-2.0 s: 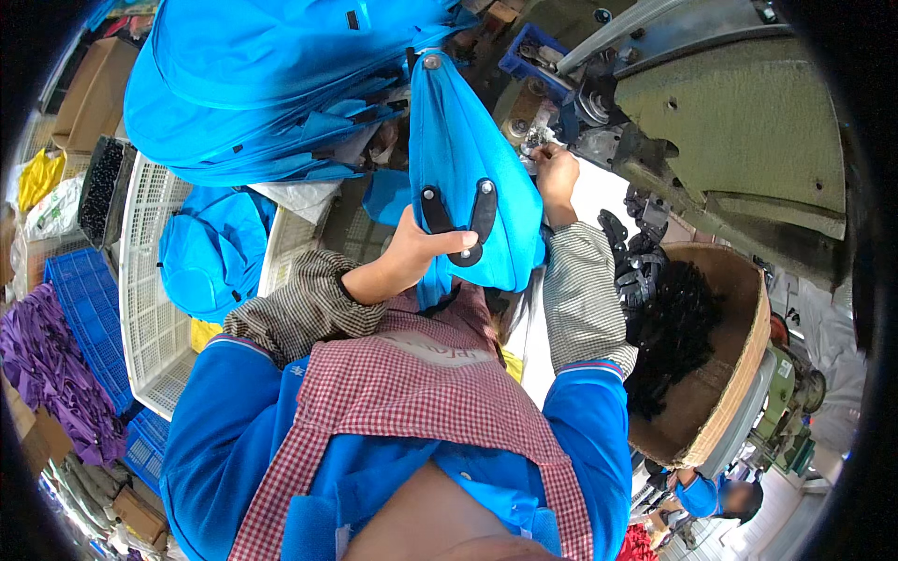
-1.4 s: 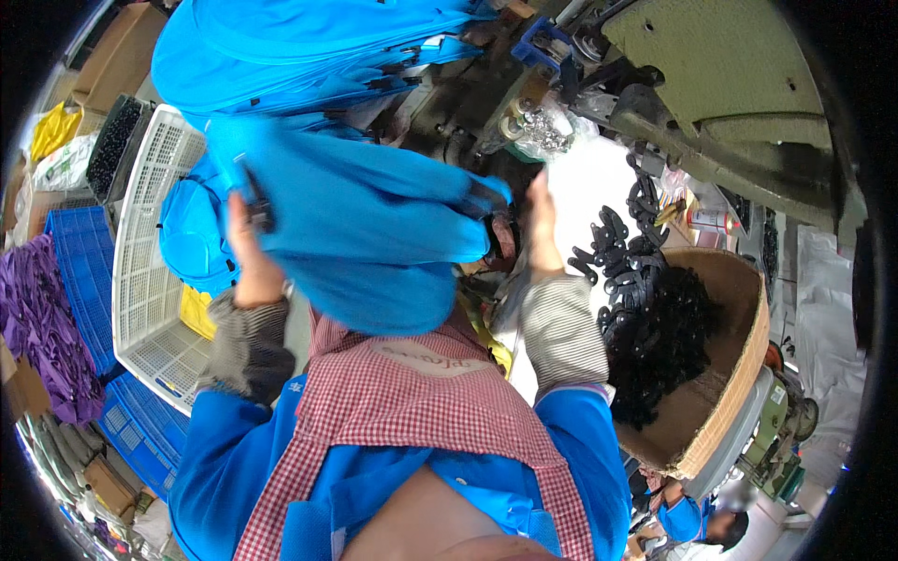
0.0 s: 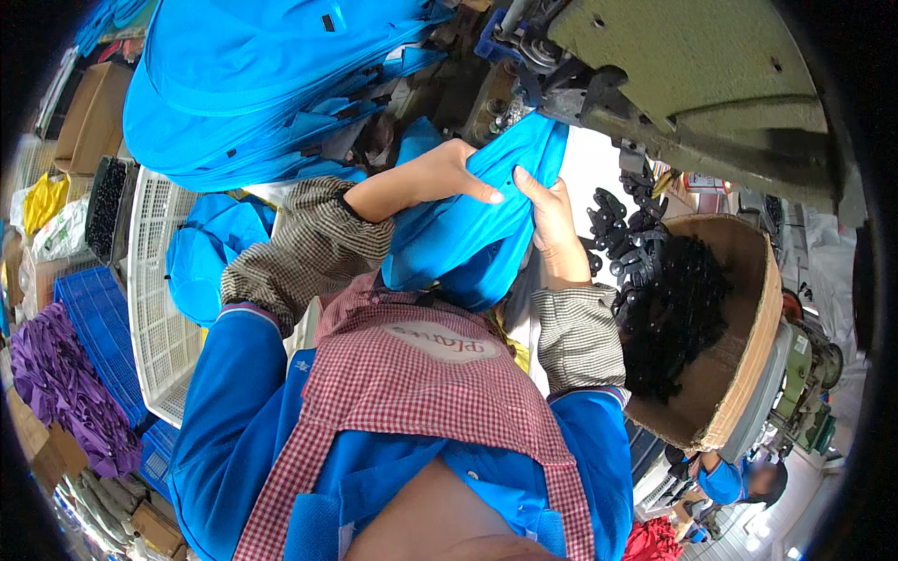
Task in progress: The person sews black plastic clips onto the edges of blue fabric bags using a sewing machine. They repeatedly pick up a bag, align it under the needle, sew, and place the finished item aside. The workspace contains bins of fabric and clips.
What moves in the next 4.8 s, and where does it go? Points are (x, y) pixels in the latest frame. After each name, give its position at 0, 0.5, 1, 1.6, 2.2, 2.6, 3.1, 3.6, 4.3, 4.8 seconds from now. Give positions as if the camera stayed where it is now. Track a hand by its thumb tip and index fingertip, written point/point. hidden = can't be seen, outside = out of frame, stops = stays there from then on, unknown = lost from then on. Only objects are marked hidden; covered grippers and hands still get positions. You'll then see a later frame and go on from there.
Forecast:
blue fabric bag: (470, 217) (473, 177) (481, 182) (474, 186) (464, 184) (465, 195) (461, 150) (457, 156) (465, 166) (469, 166)
black hinged plastic clip: hidden hidden hidden (601, 196) (507, 176) (520, 174) (482, 207) (472, 206) (443, 206) (464, 178)
left hand: (499, 201)/(499, 187) (498, 132)/(505, 119) (491, 154)/(487, 152) (488, 143)/(478, 140) (484, 141)/(484, 139) (484, 137)/(482, 136) (455, 167)/(471, 141) (461, 164)/(474, 146) (492, 148)/(493, 135) (503, 115)/(506, 113)
right hand: (518, 168)/(509, 159) (515, 116)/(524, 97) (564, 179)/(565, 175) (625, 194)/(622, 196) (537, 165)/(545, 190) (522, 134)/(529, 137) (516, 131)/(521, 127) (522, 120)/(521, 125) (486, 171)/(475, 170) (502, 134)/(489, 137)

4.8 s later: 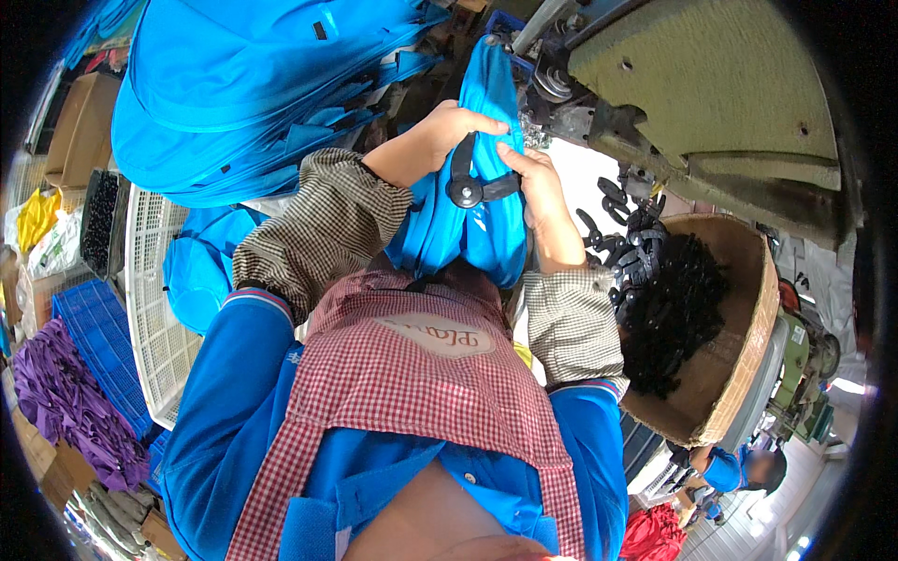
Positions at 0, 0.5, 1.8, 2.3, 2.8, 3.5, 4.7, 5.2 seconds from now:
blue fabric bag: (470, 175) (466, 178) (206, 312) (215, 259) stops
blue fabric bag: (241, 70) (241, 70) (241, 70) (255, 65) (97, 288) (491, 256) (502, 196) (507, 190)
black hinged plastic clip: (466, 188) (498, 184) (220, 352) hidden hidden hidden hidden hidden
left hand: (504, 124)/(506, 120) (497, 117)/(503, 122) (208, 328)/(186, 318) (306, 82)/(311, 64) (75, 399)/(68, 393) (446, 235)/(434, 245) (486, 158)/(485, 161) (483, 159)/(491, 163)
right hand: (504, 144)/(490, 146) (520, 143)/(516, 171) (533, 126)/(536, 129) (532, 131)/(534, 131) (516, 114)/(508, 113) (510, 223)/(524, 196) (546, 173)/(542, 162) (569, 189)/(578, 177)

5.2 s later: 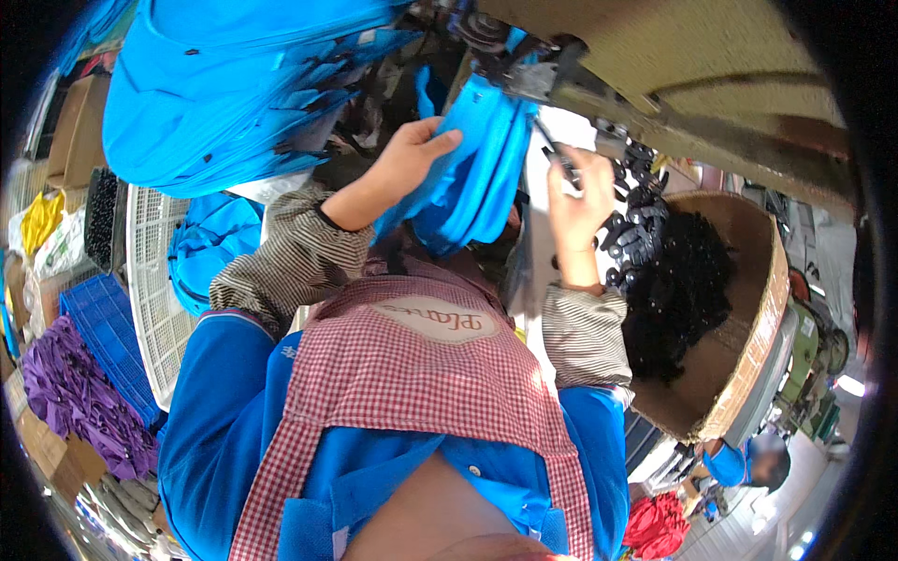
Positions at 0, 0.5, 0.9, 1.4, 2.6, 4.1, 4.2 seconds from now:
blue fabric bag: (470, 161) (450, 172) (449, 180) (442, 203) (392, 170) (450, 156) (445, 156)
black hinged plastic clip: (564, 161) (490, 138) (463, 155) (438, 248) (382, 221) (434, 151) (438, 151)
left hand: (459, 132)/(470, 137) (465, 135)/(481, 136) (471, 125)/(479, 135) (452, 243)/(488, 187) (414, 152)/(416, 146) (483, 94)/(481, 92) (484, 93)/(482, 92)
right hand: (555, 163)/(564, 150) (498, 164)/(491, 128) (529, 170)/(536, 150) (505, 112)/(509, 110) (495, 89)/(495, 90) (540, 133)/(535, 140) (511, 141)/(501, 154)

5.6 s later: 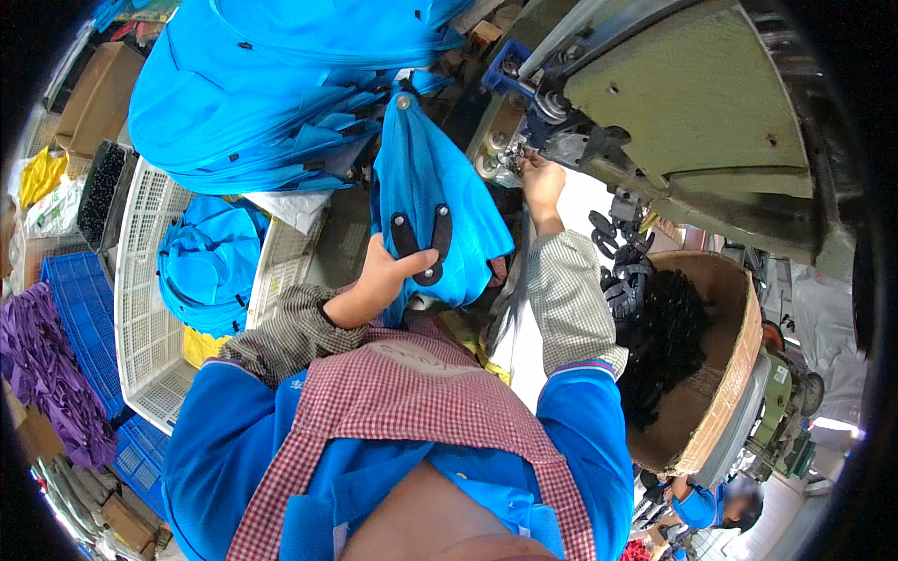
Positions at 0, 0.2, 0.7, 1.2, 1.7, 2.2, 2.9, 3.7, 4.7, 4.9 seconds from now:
blue fabric bag: (435, 203) (428, 221) (362, 257) (427, 241) (486, 282) (481, 253) (465, 210) (472, 210) (465, 213) (470, 198)
black hinged plastic clip: (425, 264) (406, 262) hidden hidden hidden hidden hidden hidden hidden hidden
black hinged plastic clip: hidden hidden hidden hidden hidden hidden hidden (556, 204) (513, 207) (506, 218)
left hand: (431, 257)/(431, 228) (419, 257)/(416, 234) (212, 272)/(230, 249) (363, 230)/(354, 193) (482, 277)/(485, 256) (508, 241)/(508, 216) (492, 165)/(494, 163) (479, 173)/(469, 168) (482, 167)/(482, 165) (467, 178)/(477, 170)
right hand: (524, 157)/(528, 160) (513, 148)/(503, 149) (471, 240)/(457, 238) (422, 323)/(416, 305) (513, 265)/(512, 249) (516, 213)/(513, 199) (511, 143)/(508, 136) (562, 197)/(571, 180) (519, 167)/(526, 158) (521, 163)/(531, 158)

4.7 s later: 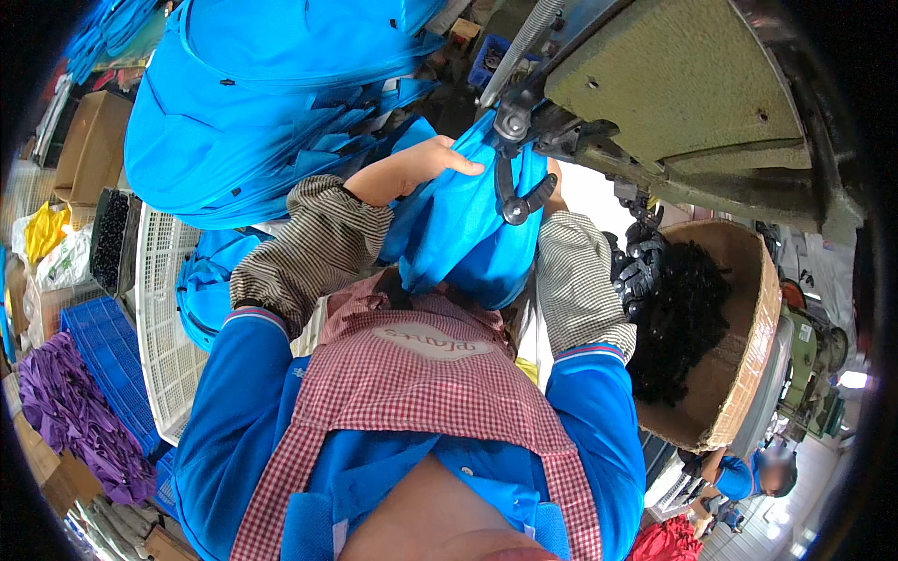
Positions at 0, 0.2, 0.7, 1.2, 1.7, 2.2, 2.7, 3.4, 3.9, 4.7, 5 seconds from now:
blue fabric bag: (470, 217) (472, 204) (459, 195) (464, 191) (469, 195) (471, 195) (468, 195) (463, 209) (188, 382) (170, 371) (183, 371)
black hinged plastic clip: (516, 206) (510, 219) (445, 250) (458, 228) (470, 212) (480, 212) (500, 205) (475, 220) (225, 410) (214, 393) (212, 390)
left hand: (480, 170)/(480, 167) (466, 186)/(476, 174) (448, 188)/(446, 176) (492, 172)/(492, 155) (493, 151)/(497, 151) (493, 150)/(500, 149) (477, 178)/(476, 160) (462, 176)/(464, 162) (227, 368)/(198, 348) (111, 541)/(94, 524) (198, 382)/(178, 387)
right hand: (519, 162)/(525, 152) (520, 157)/(530, 151) (513, 147)/(513, 148) (489, 190)/(482, 191) (501, 162)/(486, 169) (515, 205)/(511, 212) (517, 160)/(519, 184) (517, 154)/(516, 140) (537, 148)/(537, 144) (525, 133)/(526, 136) (529, 135)/(531, 137)

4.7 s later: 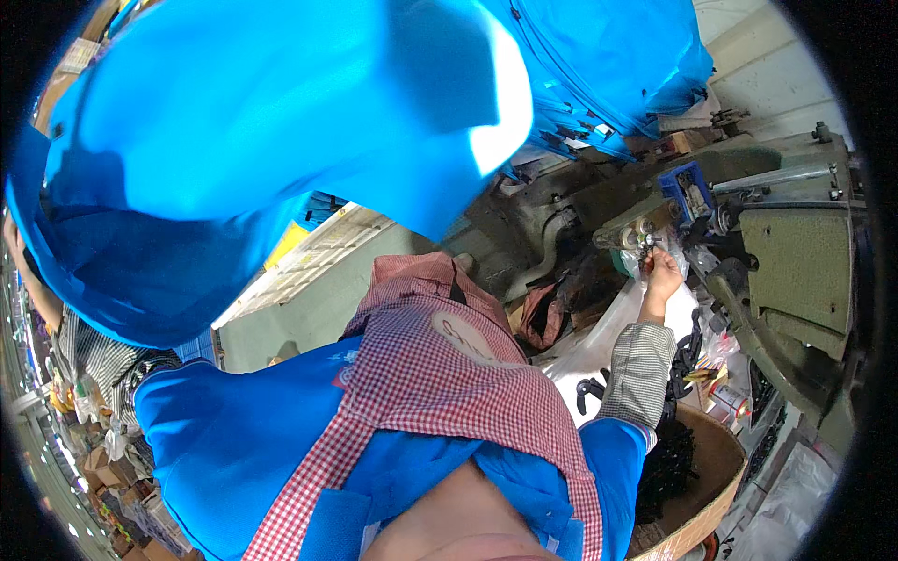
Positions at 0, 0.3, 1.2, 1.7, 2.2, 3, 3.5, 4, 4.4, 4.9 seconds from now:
blue fabric bag: (260, 140) (279, 147) (353, 138) stops
blue fabric bag: (617, 56) (617, 56) outside (456, 282) (595, 305) (588, 269) (593, 266) (587, 283) (581, 277) (588, 283)
black hinged plastic clip: hidden hidden hidden hidden hidden hidden (632, 366) (639, 284) (633, 267) (617, 263)
left hand: (50, 205)/(52, 178) (268, 173)/(248, 160) outside (400, 217)/(388, 195) (567, 298)/(568, 279) (637, 250)/(637, 253) (622, 243)/(618, 248) (624, 249)/(627, 256) (624, 246)/(627, 258) (635, 243)/(633, 255)
right hand: (655, 248)/(654, 250) (659, 250)/(658, 253) (659, 233)/(656, 237) (582, 313)/(580, 262) (640, 312)/(650, 303) (663, 244)/(669, 240) (627, 369)/(642, 355) (646, 287)/(659, 291) (648, 266)/(642, 275) (641, 263)/(637, 273)

